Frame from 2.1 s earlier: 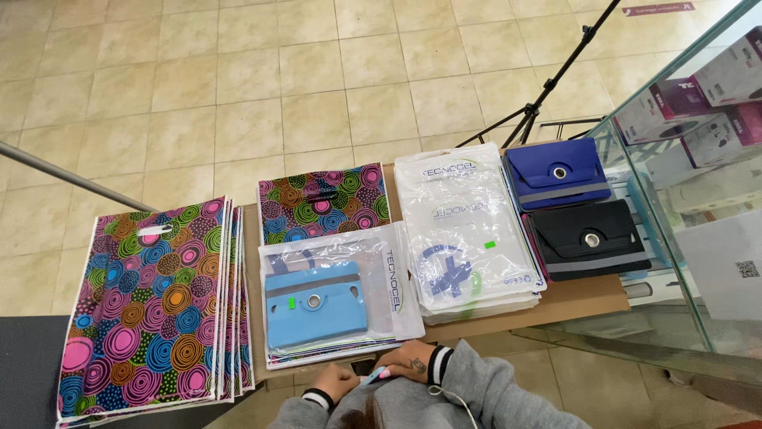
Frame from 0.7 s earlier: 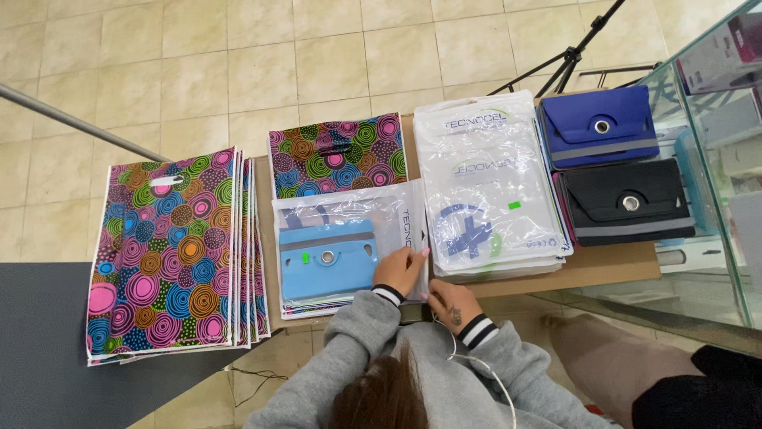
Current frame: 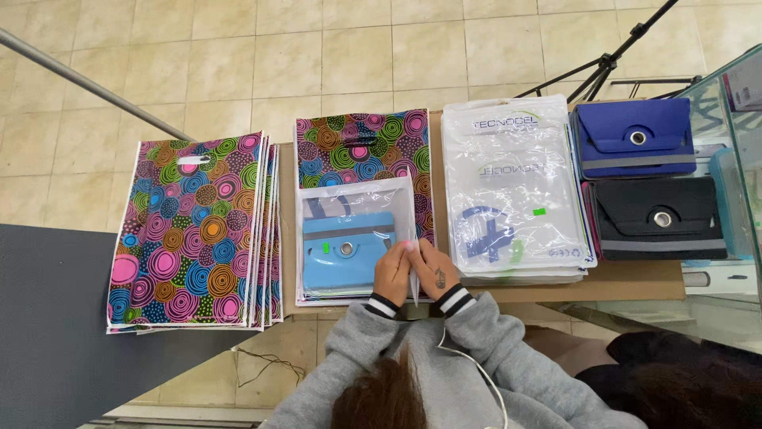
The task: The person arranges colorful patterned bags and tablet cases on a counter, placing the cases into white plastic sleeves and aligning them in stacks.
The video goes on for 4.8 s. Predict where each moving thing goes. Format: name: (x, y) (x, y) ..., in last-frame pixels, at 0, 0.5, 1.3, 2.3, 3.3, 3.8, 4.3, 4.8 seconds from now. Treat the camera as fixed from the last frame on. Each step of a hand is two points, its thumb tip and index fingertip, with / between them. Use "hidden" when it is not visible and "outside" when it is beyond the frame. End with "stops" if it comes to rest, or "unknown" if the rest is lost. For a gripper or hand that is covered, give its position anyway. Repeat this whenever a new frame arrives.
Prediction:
light blue tablet case: (349, 251) (348, 250) (336, 249) (348, 245) (632, 219) (632, 145) (640, 135) (647, 134)
translucent white Tecnocel plastic sleeve: (361, 238) (362, 236) (362, 233) (365, 247) (331, 188) (325, 203) (318, 186) (312, 173)
left hand: (407, 244)/(416, 257) (402, 249)/(401, 264) (390, 237)/(392, 260) (410, 254)/(402, 255) (256, 200)/(255, 199) (272, 223)/(254, 213) unknown
right hand: (408, 244)/(408, 253) (421, 243)/(417, 258) (439, 235)/(436, 212) (408, 256)/(404, 255) (702, 250)/(687, 230) (714, 118)/(698, 132) (551, 142)/(575, 104) (566, 141)/(591, 115)

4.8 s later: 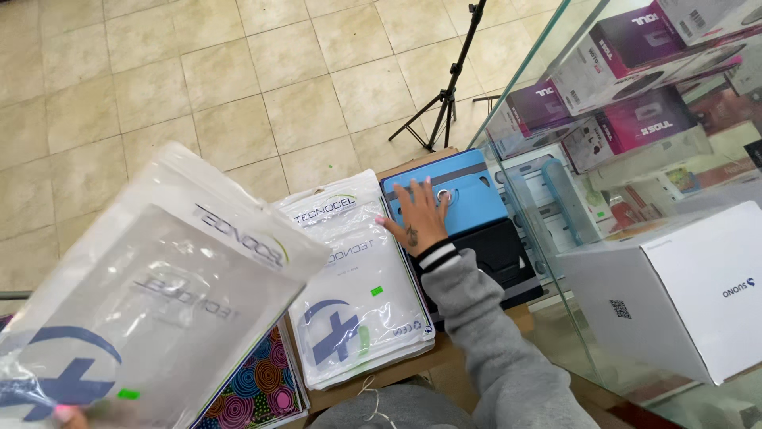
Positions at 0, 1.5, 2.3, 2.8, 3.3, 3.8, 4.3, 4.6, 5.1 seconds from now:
translucent white Tecnocel plastic sleeve: (155, 304) (337, 273) (345, 270) stops
left hand: (68, 416)/(63, 413) (318, 365)/(318, 371) (322, 362)/(289, 327) (326, 369)/(299, 333) (328, 372)/(305, 335) (326, 363)/(296, 331) (327, 360)/(298, 330) (328, 358)/(296, 331) (307, 355)/(279, 325)
right hand: (377, 220)/(395, 186) (374, 297)/(379, 276) (358, 330)/(370, 289) (358, 327)/(364, 289) (358, 326)/(365, 289) (349, 326)/(360, 292) (330, 236)/(343, 200) (340, 274)/(350, 241) (363, 350)/(367, 314)

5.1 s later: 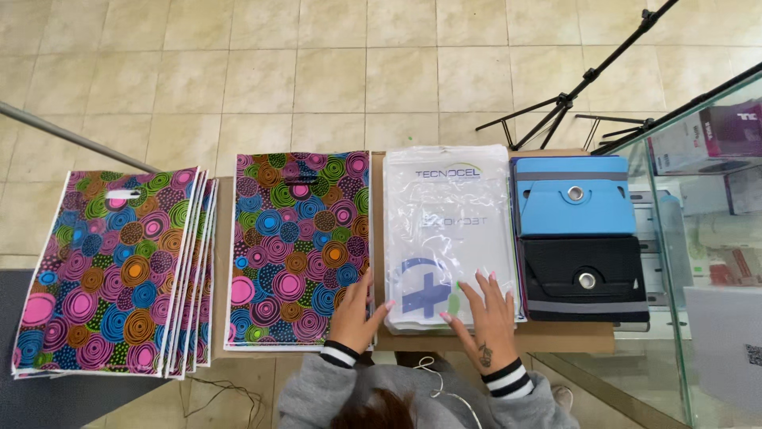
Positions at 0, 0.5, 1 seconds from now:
left hand: (392, 303)/(368, 268) (225, 310)/(242, 296) (182, 293)/(210, 294)
right hand: (448, 317)/(460, 286) (418, 278)/(400, 293) (421, 288)/(407, 304)

